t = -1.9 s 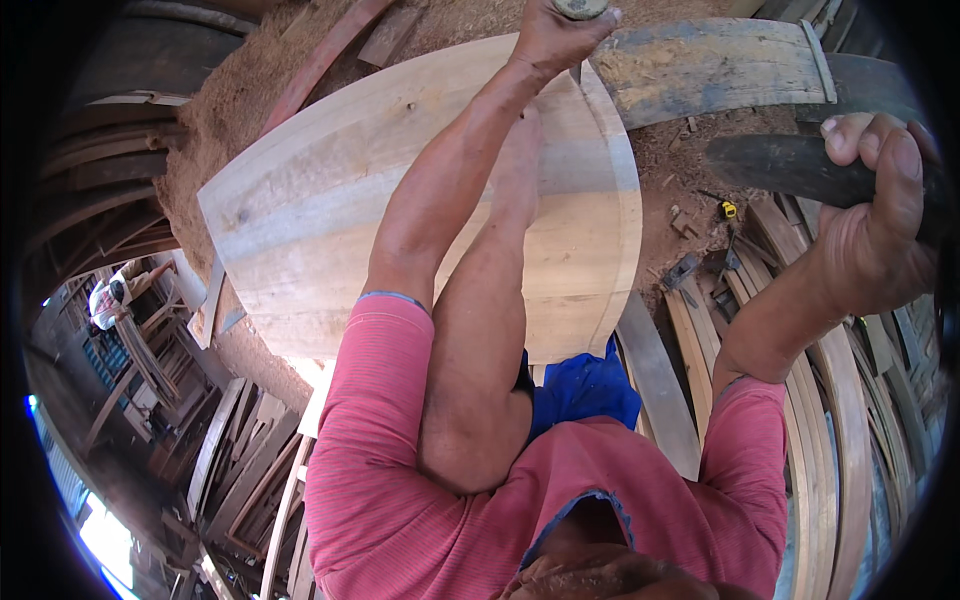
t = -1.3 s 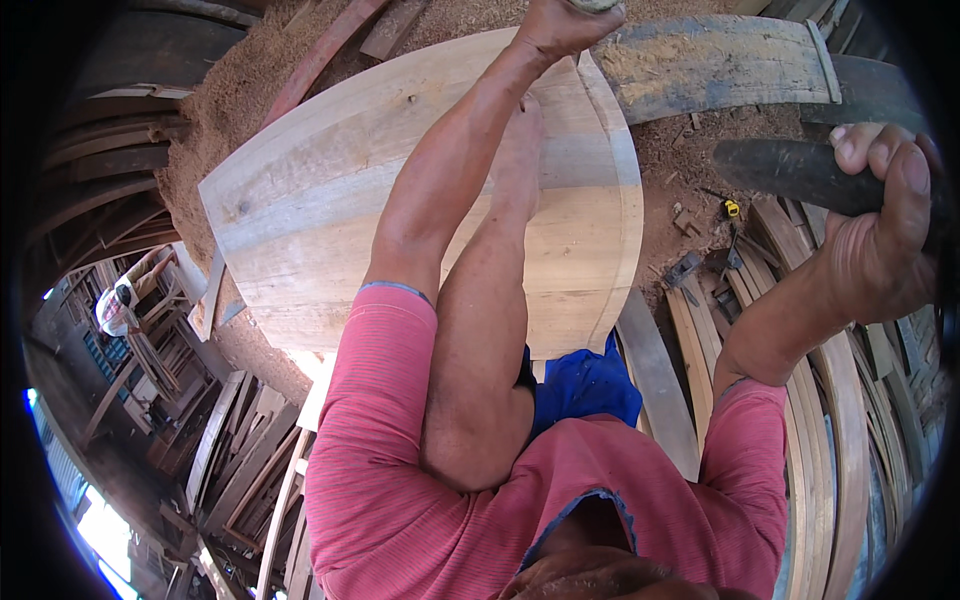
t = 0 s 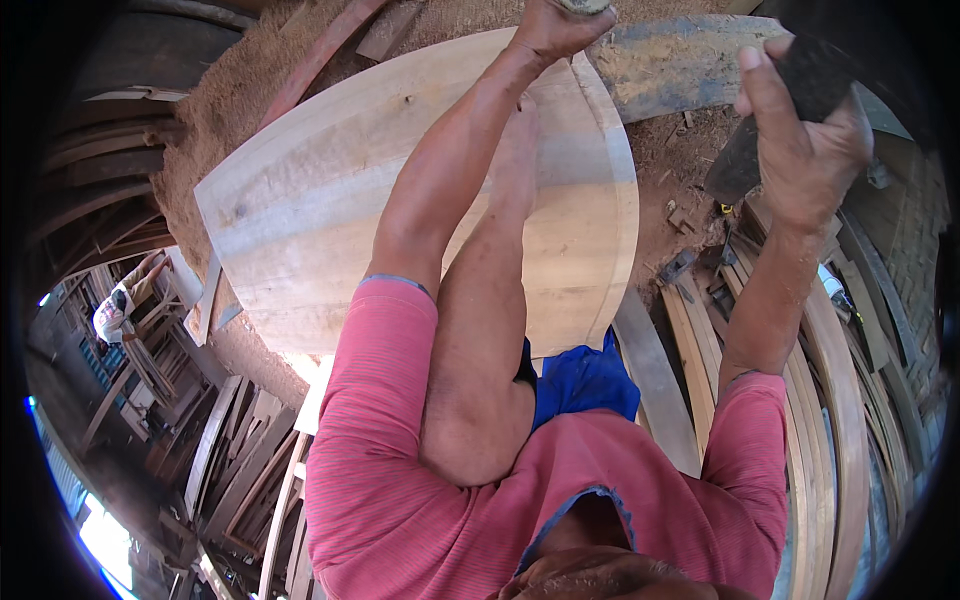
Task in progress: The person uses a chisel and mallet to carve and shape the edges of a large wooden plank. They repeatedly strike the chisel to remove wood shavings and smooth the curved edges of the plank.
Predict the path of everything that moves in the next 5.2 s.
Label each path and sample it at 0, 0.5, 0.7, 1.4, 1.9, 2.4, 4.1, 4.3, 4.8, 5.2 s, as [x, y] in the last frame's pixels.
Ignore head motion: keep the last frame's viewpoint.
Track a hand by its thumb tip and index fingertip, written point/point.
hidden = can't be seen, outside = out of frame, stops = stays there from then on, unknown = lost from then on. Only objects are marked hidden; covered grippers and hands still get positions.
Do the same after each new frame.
wooden-handled chisel: [581, 7] [589, 11] [584, 12] [578, 26] [568, 6] [584, 15] [585, 27] [576, 13] [580, 70] [578, 71]
dark-handled hatchet used as a mallet: [802, 87] [833, 163] [838, 169] [816, 60] [721, 53] [852, 138] [686, 43] [747, 89] [834, 146] [837, 161]
left hand: [606, 16]/outside [613, 19]/outside [609, 23]/[600, 3] [601, 45]/[590, 21] [604, 22]/[589, 6] [609, 29]/[598, 7] [618, 40]/[613, 19] [613, 9]/outside [621, 17]/[604, 5] [616, 17]/[601, 7]
right hand: [750, 54]/[761, 50] [887, 125]/[881, 122] unknown

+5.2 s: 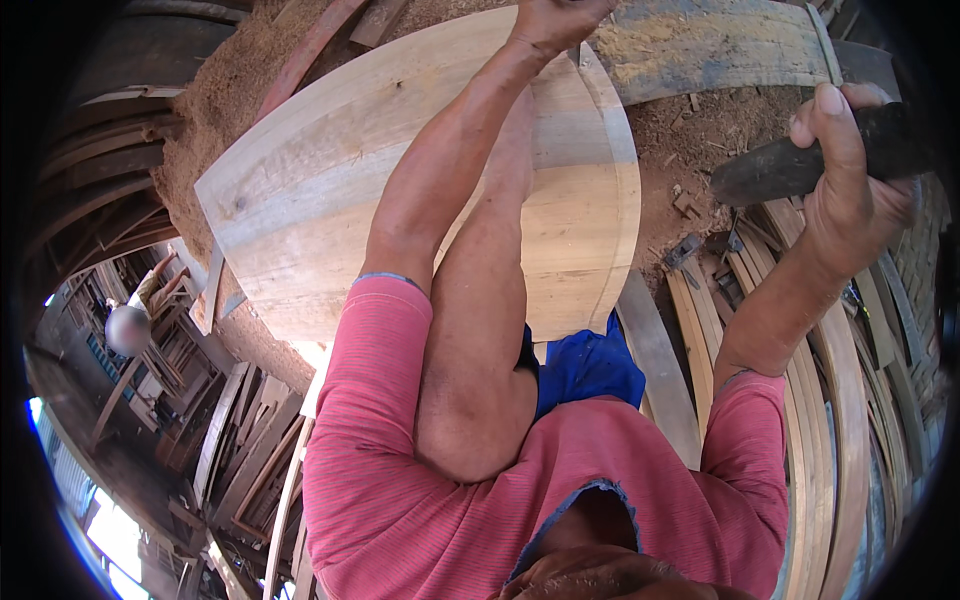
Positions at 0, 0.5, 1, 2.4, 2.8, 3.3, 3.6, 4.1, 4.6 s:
wooden-handled chisel: [574, 51] [584, 2] [585, 37] outside [551, 15] [560, 38] [559, 41] [556, 46] [562, 38]
dark-handled hatchet used as a mallet: [847, 150] [706, 34] [664, 39] [678, 184] [682, 169] [697, 152] [702, 132] [765, 143] [762, 135]
left hand: outside [627, 9]/outside [634, 46]/[626, 10] [545, 25]/outside outside outside outside outside outside
right hand: [821, 95]/[831, 94] [684, 43]/[706, 26] [677, 72]/[688, 40] [625, 144]/[640, 144] [630, 138]/[646, 130] [633, 125]/[647, 117] [656, 113]/[668, 100] [742, 124]/[755, 95] [833, 114]/[820, 107]

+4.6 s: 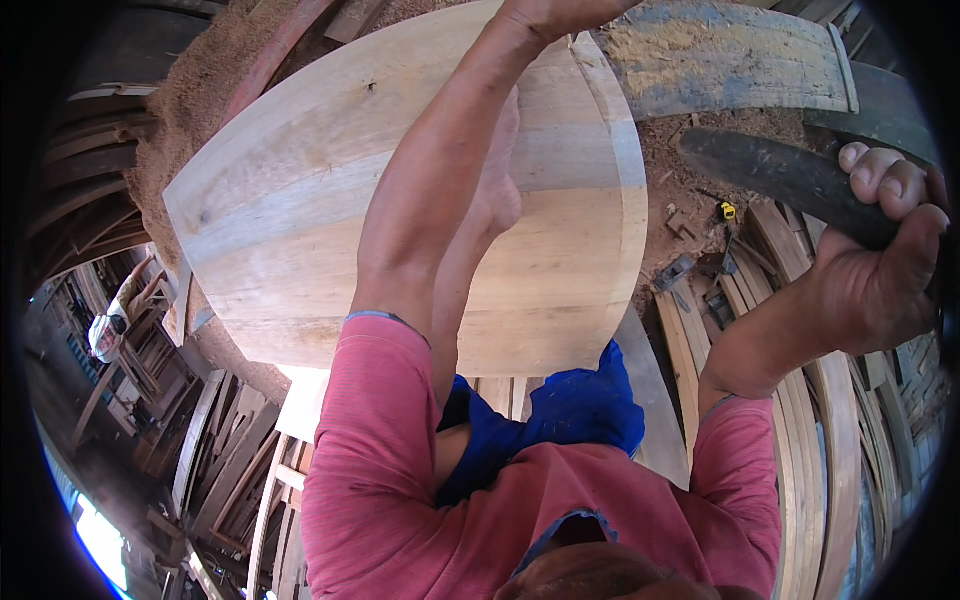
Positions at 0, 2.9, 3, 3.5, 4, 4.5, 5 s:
wooden-handled chisel: [573, 36] outside outside [573, 39] outside [577, 43] [586, 45]
dark-handled hatchet used as a mallet: [847, 202] [880, 107] outside [916, 166] [907, 134] [827, 109] [699, 240]
left hand: outside outside [636, 6]/outside outside outside outside outside

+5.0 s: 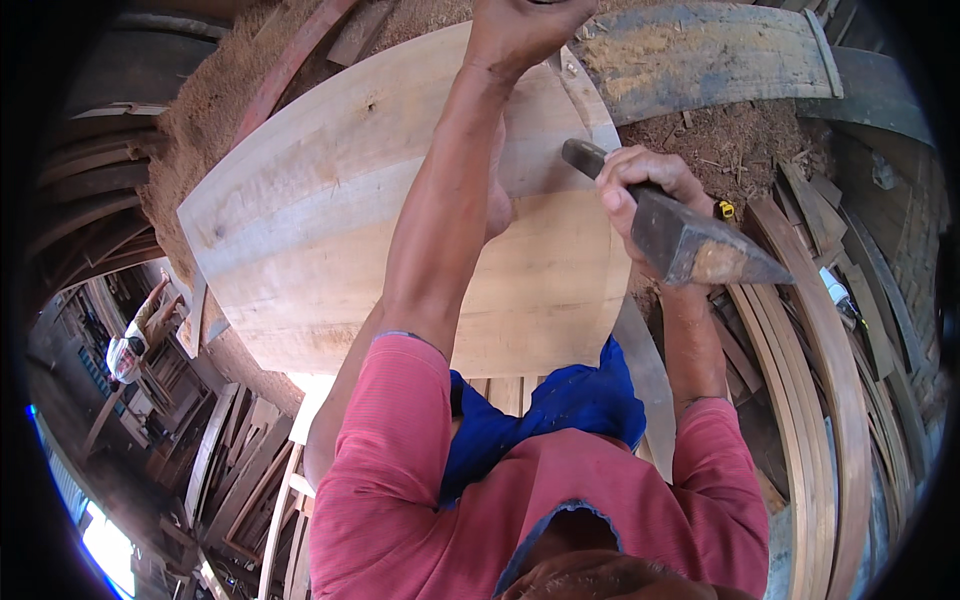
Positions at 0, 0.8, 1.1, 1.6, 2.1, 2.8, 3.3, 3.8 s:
wooden-handled chisel: [557, 57] [564, 80] [563, 80] [579, 62] [596, 45] [577, 75] [563, 78] [569, 85]
dark-handled hatchet used as a mallet: [663, 225] [670, 222] [669, 221] [667, 213] [863, 200] [798, 205] [817, 236] [813, 243]
left hand: outside [617, 11]/outside [620, 10]/outside [643, 46]/[630, 17] [625, 60]/[615, 34] [616, 9]/outside [608, 9]/outside [617, 12]/outside
right hand: [606, 190]/[626, 177] [603, 180]/[620, 171] [600, 178]/[617, 169] [594, 172]/[612, 160] [836, 142]/[850, 127] [727, 176]/[748, 165] [839, 194]/[839, 184] [839, 210]/[845, 192]

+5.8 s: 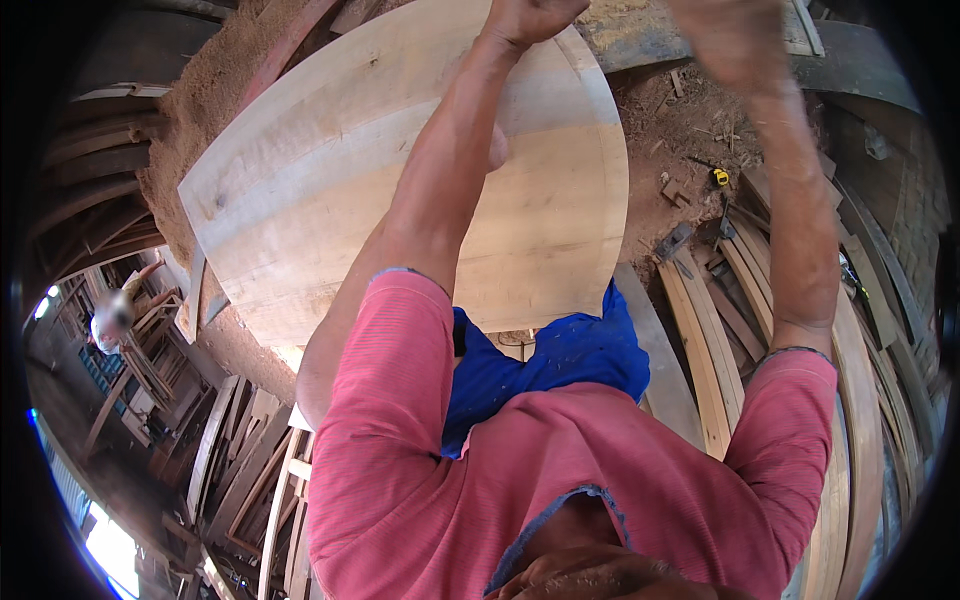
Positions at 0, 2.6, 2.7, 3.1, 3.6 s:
wooden-handled chisel: hidden outside outside [538, 17] [531, 13]
dark-handled hatchet used as a mallet: hidden hidden outside [674, 18] [784, 36]

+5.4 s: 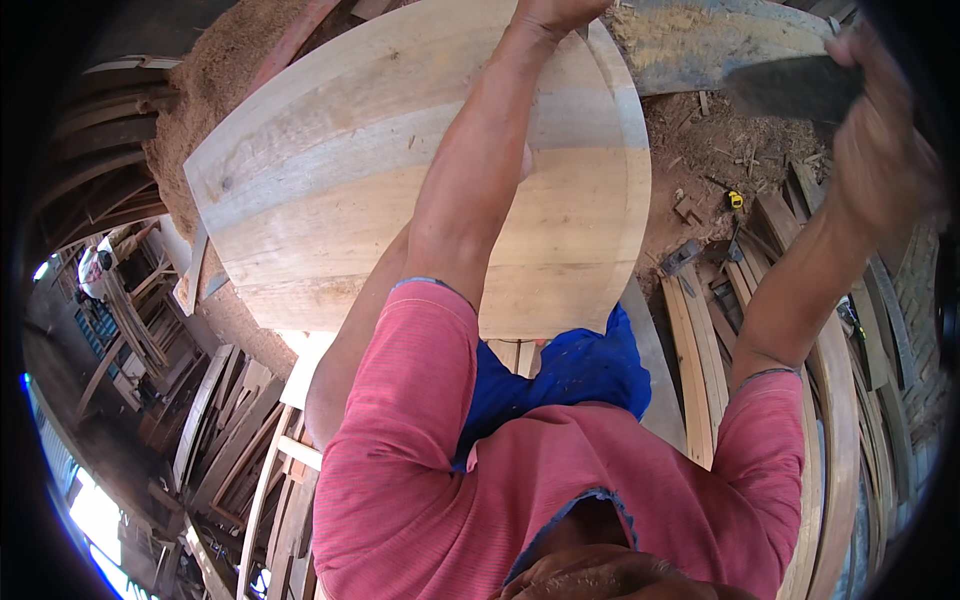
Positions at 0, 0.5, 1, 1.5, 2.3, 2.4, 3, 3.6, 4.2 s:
wooden-handled chisel: [582, 30] outside [587, 16] [618, 4] [604, 13] [606, 13] [612, 21] [478, 6] [590, 2]
dark-handled hatchet used as a mallet: [833, 87] [809, 47] [777, 123] [822, 162] [835, 107] [815, 83] [770, 45] [656, 198] [644, 185]
left hand: outside outside outside outside outside outside [707, 2]/outside [567, 35]/[565, 5] outside

